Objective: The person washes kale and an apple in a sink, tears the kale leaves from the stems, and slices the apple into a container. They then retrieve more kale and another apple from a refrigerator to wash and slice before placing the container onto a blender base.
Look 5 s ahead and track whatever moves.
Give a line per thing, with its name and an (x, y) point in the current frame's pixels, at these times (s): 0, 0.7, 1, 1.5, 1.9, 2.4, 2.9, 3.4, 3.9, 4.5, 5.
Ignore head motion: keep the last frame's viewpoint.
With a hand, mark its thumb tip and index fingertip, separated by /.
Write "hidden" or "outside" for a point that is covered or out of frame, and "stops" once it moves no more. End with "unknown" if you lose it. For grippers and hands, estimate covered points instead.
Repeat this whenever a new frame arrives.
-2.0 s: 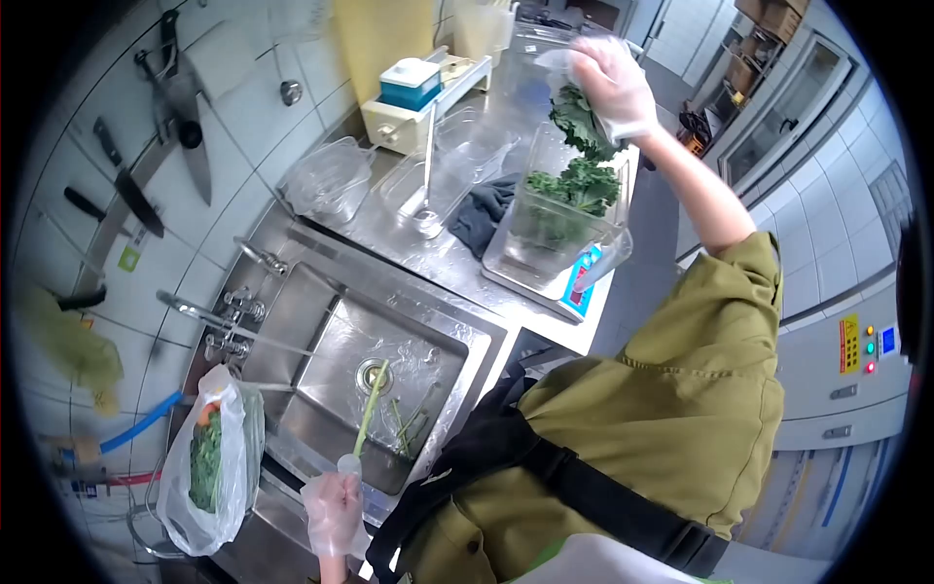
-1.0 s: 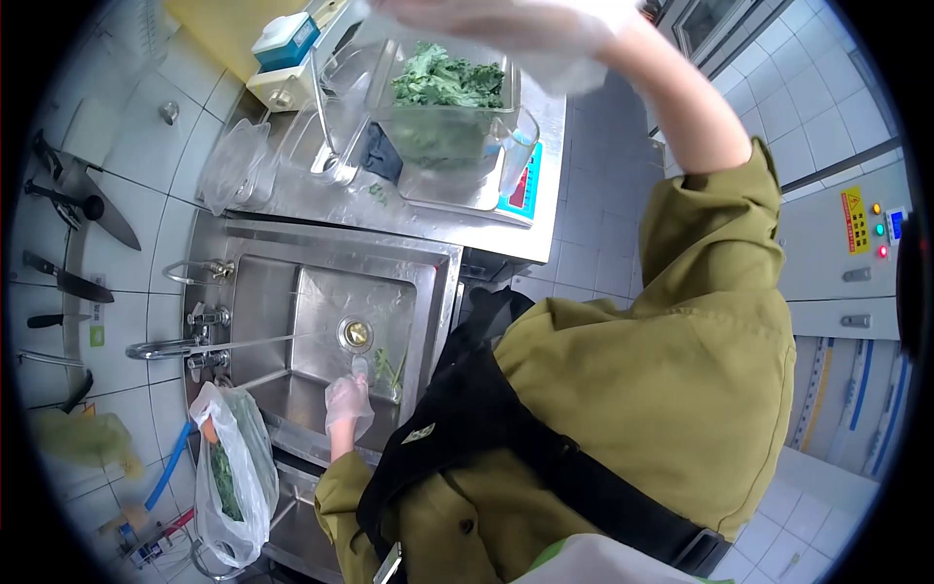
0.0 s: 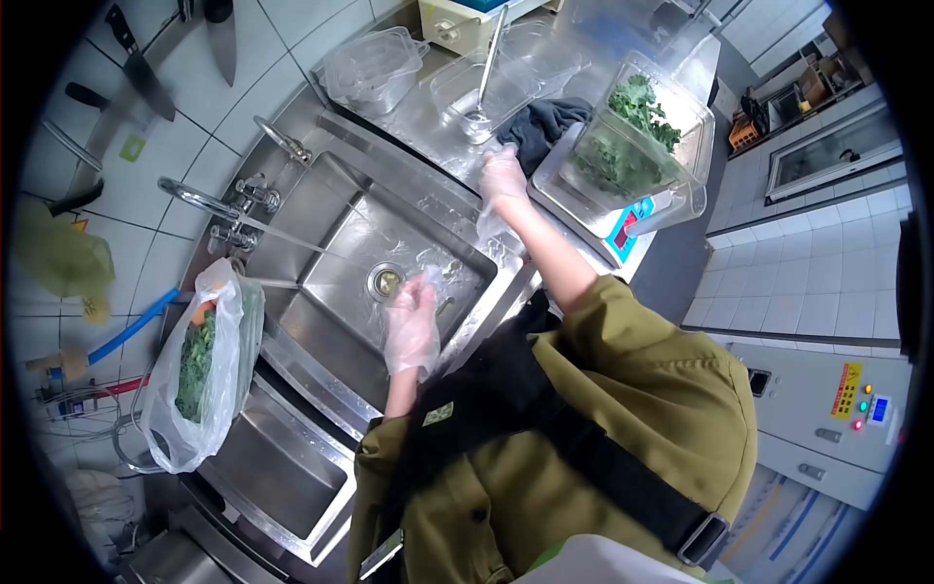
kale leaf with stalk: hidden hidden (174, 410) (203, 390) (189, 402) (129, 422) (273, 254) (322, 194) (330, 189) (353, 287) (323, 320)
left hand: (433, 287)/(433, 275) (343, 309)/(346, 305) (219, 406)/(216, 403) (228, 425)/(230, 421) (195, 436)/(187, 432) (146, 449)/(140, 445) (306, 275)/(303, 263) (340, 208)/(330, 207) (342, 207)/(338, 211) (347, 293)/(335, 282) (298, 313)/(306, 311)
right hand: (495, 164)/(494, 158) (644, 91)/(654, 76) (216, 319)/(200, 324) (210, 367)/(207, 359) (201, 371)/(196, 371) (154, 340)/(145, 333) (294, 269)/(301, 234) (324, 185)/(327, 183) (337, 170)/(343, 165) (350, 275)/(345, 274) (659, 106)/(667, 68)

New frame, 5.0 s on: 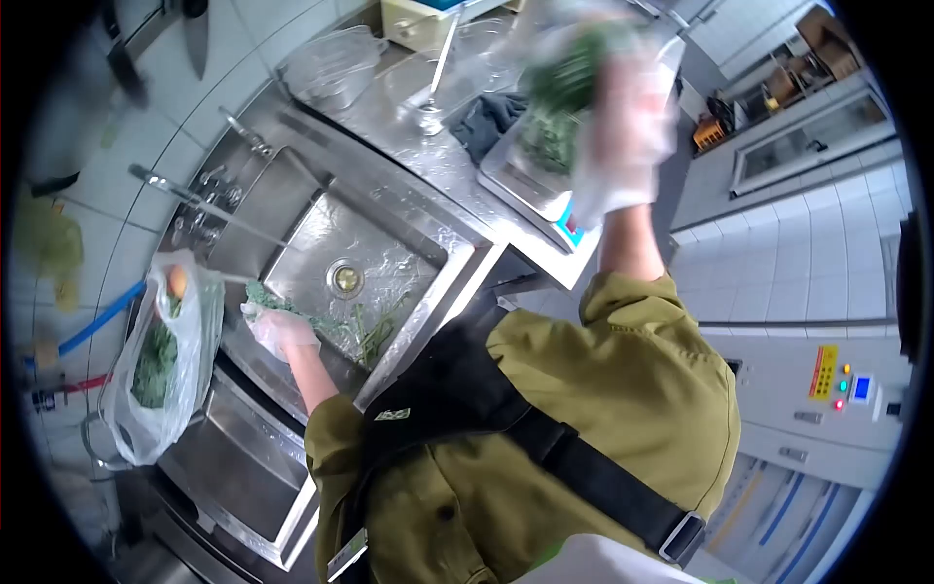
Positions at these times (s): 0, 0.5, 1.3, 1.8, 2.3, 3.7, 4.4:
kale leaf with stalk: (277, 307) (280, 292) (188, 388) (225, 278) (247, 302) (346, 262) (279, 370)
handful of kale leaves: (569, 76) (597, 103) hidden hidden hidden hidden hidden
left hand: (254, 300)/(262, 299) (255, 284)/(248, 280) (205, 392)/(182, 385) (229, 340)/(246, 323) (247, 350)/(235, 329) (293, 334)/(289, 335) (164, 343)/(159, 332)
right hand: (583, 68)/(593, 35) (729, 115)/(728, 109) (218, 388)/(189, 361) (234, 210)/(238, 200) (249, 312)/(225, 289) (628, 73)/(619, 59) (332, 208)/(326, 204)

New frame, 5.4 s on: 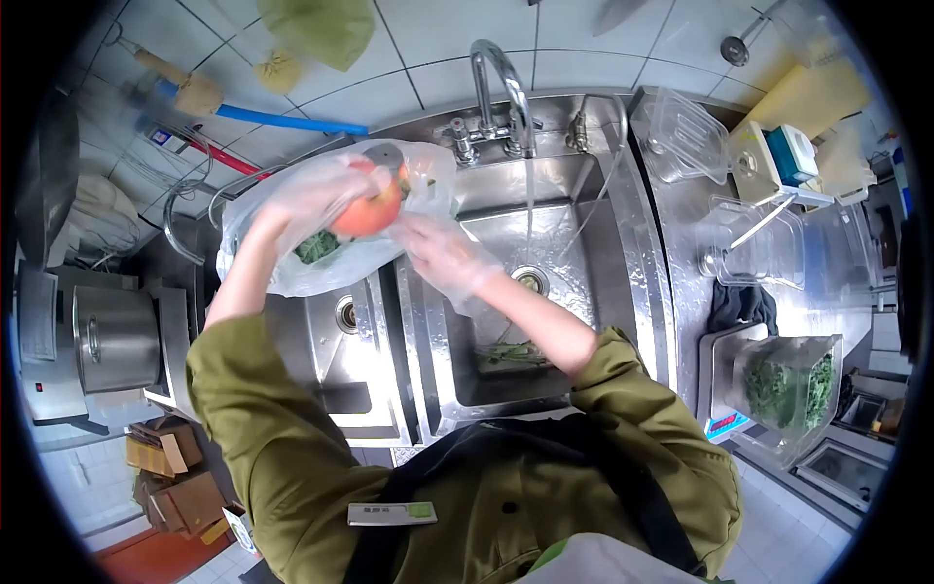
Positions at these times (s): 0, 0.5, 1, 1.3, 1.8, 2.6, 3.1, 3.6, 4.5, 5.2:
red apple: (365, 201) (536, 214) (532, 222) (523, 230) (528, 245) (536, 212) (565, 228) (527, 296) (537, 318) (784, 461)
black-handled kitchen knife: outside outside outside outside outside outside outside outside (602, 271) (807, 397)
left hand: (379, 179)/(384, 174) (514, 199)/(528, 195) (516, 205)/(532, 209) (504, 214)/(515, 215) (517, 231)/(521, 232) (526, 198)/(523, 193) (559, 214)/(560, 213) (547, 302)/(537, 281) (540, 331)/(499, 286) (777, 476)/(786, 444)
right hand: (418, 253)/(399, 238) (540, 194)/(536, 190) (591, 231)/(584, 242) (543, 132)/(540, 137) (575, 218)/(569, 212) (592, 109)/(585, 119) (577, 158)/(576, 154) (625, 51)/(623, 37) (661, 350)/(670, 340) (767, 490)/(770, 489)

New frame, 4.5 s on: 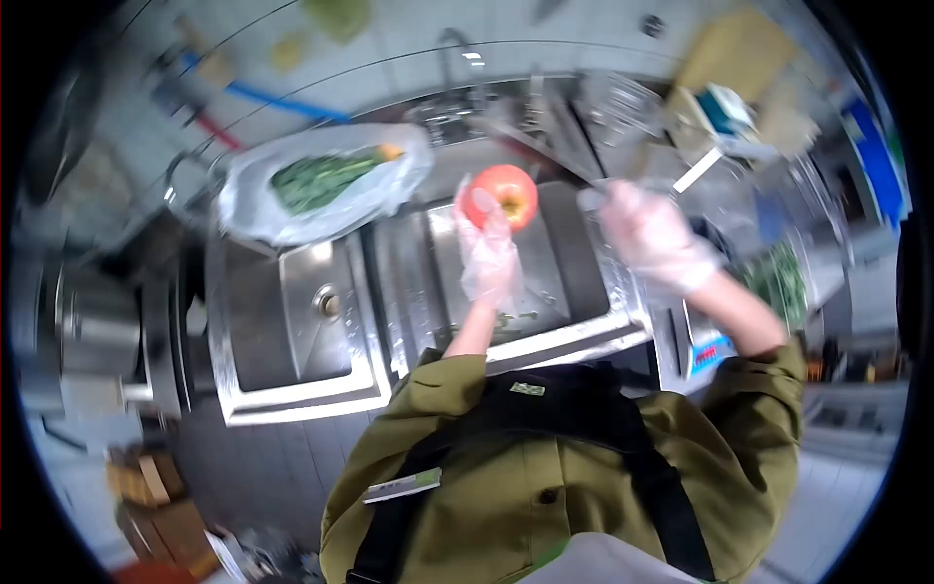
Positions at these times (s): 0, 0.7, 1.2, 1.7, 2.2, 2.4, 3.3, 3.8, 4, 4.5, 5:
red apple: (501, 199) (763, 274) (829, 284) (818, 291) (835, 279) (835, 272) (827, 277) (818, 277) (816, 275) (825, 274) (829, 263)
black-handled kitchen knife: (547, 158) (800, 263) (849, 289) (826, 267) (848, 262) (841, 268) (829, 256) (818, 259) (822, 264) (847, 259) (852, 258)
left hand: (504, 204)/(467, 185) (770, 309)/(753, 244) (824, 310)/(833, 258) (821, 320)/(814, 268) (850, 303)/(822, 242) (846, 304)/(823, 234) (824, 301)/(833, 244) (819, 308)/(820, 259) (823, 299)/(815, 269) (840, 267)/(814, 251) (838, 297)/(818, 226)
right hand: (609, 205)/(614, 195) (767, 336)/(771, 340) (823, 330)/(827, 331) (820, 313)/(806, 310) (828, 325)/(831, 302) (825, 326)/(821, 321) (815, 318)/(820, 306) (807, 320)/(808, 309) (814, 319)/(809, 311) (836, 304)/(823, 304) (831, 314)/(830, 303)

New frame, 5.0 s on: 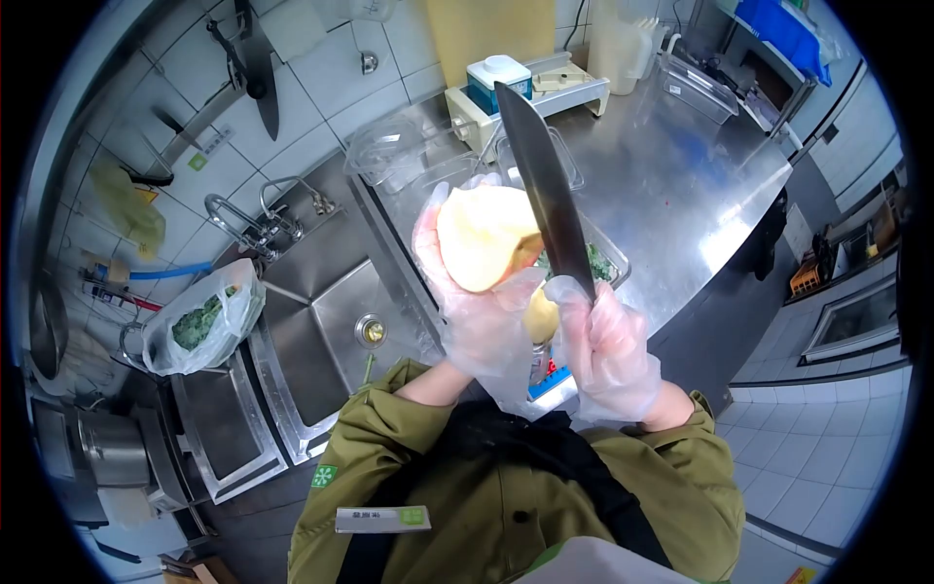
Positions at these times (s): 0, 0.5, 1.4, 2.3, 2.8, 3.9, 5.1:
red apple: (489, 237) (511, 238) (481, 280) (487, 239) (523, 256) (498, 264) (518, 288)
black-handled kitchen knife: (547, 190) (515, 197) (533, 230) (524, 217) (507, 219) (549, 211) (527, 260)
left hand: (547, 278)/(443, 195) (528, 269)/(480, 189) (481, 282)/(514, 253) (537, 275)/(454, 206) (565, 298)/(493, 205) (471, 225)/(533, 242) (499, 260)/(543, 263)
right hand: (568, 308)/(559, 289) (561, 307)/(565, 282) (572, 297)/(572, 315) (549, 328)/(548, 298) (555, 324)/(556, 302) (584, 295)/(596, 306) (581, 328)/(591, 322)

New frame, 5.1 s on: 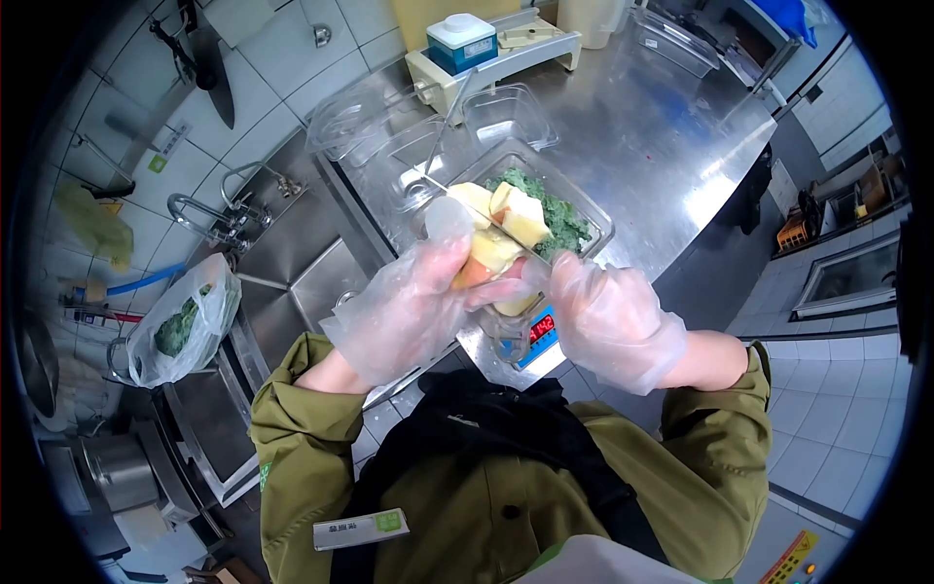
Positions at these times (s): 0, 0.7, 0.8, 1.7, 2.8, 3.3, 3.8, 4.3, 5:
white plastic bag of produce: (182, 324) (182, 324) (182, 324) (192, 326) (175, 329) (210, 309) (195, 304) stops
red apple: (489, 257) (347, 290) (360, 312) (386, 331) stops
red-yellow apple: hidden hidden hidden hidden (194, 300) (177, 339) (291, 252) (260, 265) (294, 265)
black-handled kitchen knife: (496, 226) (505, 197) (398, 253) (363, 209) hidden hidden hidden (314, 207) (314, 207)
left hand: (460, 230)/(513, 228) (313, 297)/(328, 300) (336, 315)/(344, 323) (228, 272)/(224, 265) (174, 288)/(191, 283) (162, 333)/(178, 327) (280, 249)/(292, 244) (248, 257)/(259, 253) (278, 264)/(294, 260)
right hand: (562, 298)/(573, 291) (500, 336)/(506, 337) (423, 357)/(436, 364) (372, 235)/(372, 206) (214, 279)/(206, 263) (262, 256)/(261, 253) (247, 203)/(247, 195) (267, 231)/(271, 227) (280, 195)/(294, 195)

